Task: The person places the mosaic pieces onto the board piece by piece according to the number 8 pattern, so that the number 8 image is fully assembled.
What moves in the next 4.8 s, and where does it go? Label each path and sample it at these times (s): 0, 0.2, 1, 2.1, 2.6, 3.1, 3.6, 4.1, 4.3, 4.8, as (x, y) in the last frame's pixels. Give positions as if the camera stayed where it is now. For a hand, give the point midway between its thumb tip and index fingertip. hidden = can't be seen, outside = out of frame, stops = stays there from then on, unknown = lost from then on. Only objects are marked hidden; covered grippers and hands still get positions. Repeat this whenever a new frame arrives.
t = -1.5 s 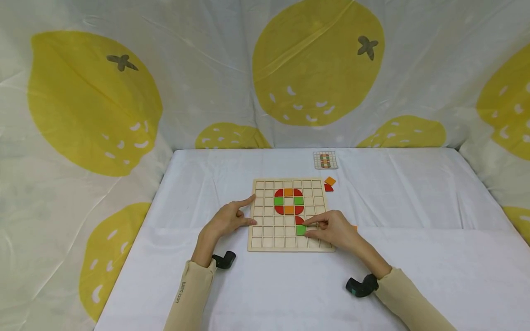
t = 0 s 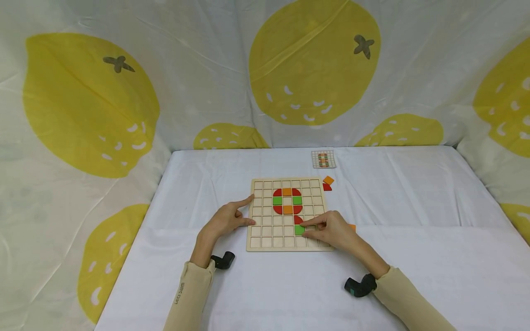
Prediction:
right hand: (296, 233) (296, 233) (336, 193) (327, 182) (327, 182) (327, 181) (330, 184) stops

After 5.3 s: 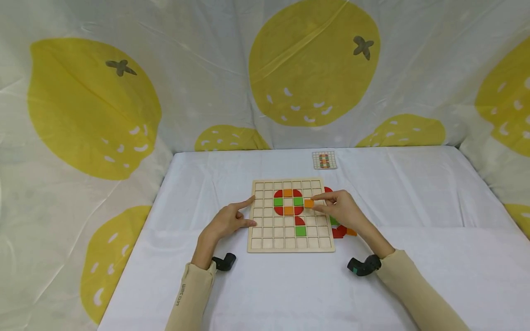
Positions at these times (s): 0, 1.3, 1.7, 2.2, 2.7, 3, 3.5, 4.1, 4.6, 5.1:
orange square tile: (309, 204) (290, 220) stops
red quarter-circle tile: (328, 190) (328, 190) (328, 190) (328, 190) (328, 190) (328, 190) (330, 198) (331, 201) stops
right hand: (307, 205) (286, 222) (285, 222) (313, 199) (325, 192) (324, 194) (324, 200) (324, 204) (331, 202) (331, 202)

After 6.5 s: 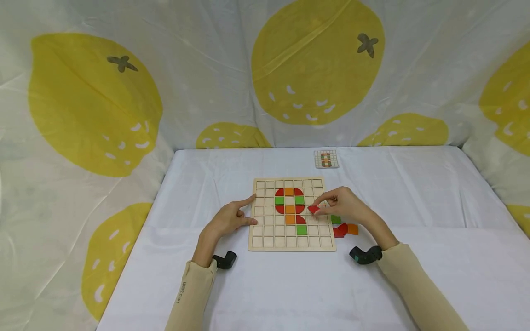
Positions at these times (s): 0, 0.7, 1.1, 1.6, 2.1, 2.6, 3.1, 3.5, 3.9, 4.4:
red quarter-circle tile: (314, 209) (282, 219) stops
right hand: (309, 213) (277, 223) (275, 222) (274, 221) (275, 221) (275, 220) (277, 220) (293, 212) (328, 209) (334, 222)

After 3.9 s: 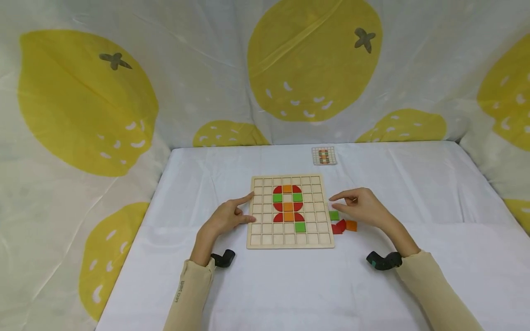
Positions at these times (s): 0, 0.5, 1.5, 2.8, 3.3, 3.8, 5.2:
red quarter-circle tile: (341, 224) (341, 224) (341, 224) (343, 224) (346, 220) (338, 217) (302, 237)
orange square tile: (351, 225) (351, 225) (351, 225) (355, 221) hidden hidden (360, 220)
right hand: (327, 207) (332, 219) (341, 220) (340, 228) (343, 223) (336, 220) (298, 239)

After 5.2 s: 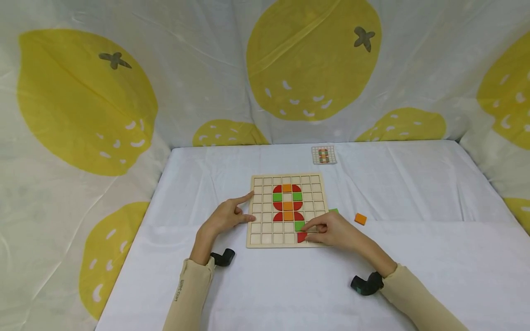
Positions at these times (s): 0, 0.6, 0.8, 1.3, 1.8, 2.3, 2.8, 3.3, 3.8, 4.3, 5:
orange square tile: (360, 219) (360, 219) (360, 219) (360, 219) (360, 219) (361, 219) (355, 217) (355, 212) (319, 218) (294, 236) (290, 238)
right hand: (298, 238) (296, 239) (298, 237) (335, 213) (353, 214) (359, 221) (352, 219) (354, 214) (317, 222) (290, 239) (285, 240)

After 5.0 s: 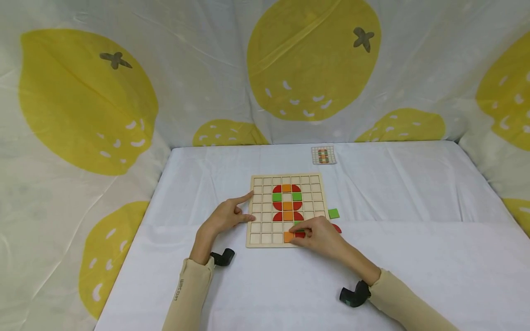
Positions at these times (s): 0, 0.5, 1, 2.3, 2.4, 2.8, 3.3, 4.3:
right hand: (285, 239) (284, 239) (295, 227) (334, 229) (332, 231) (336, 228) stops

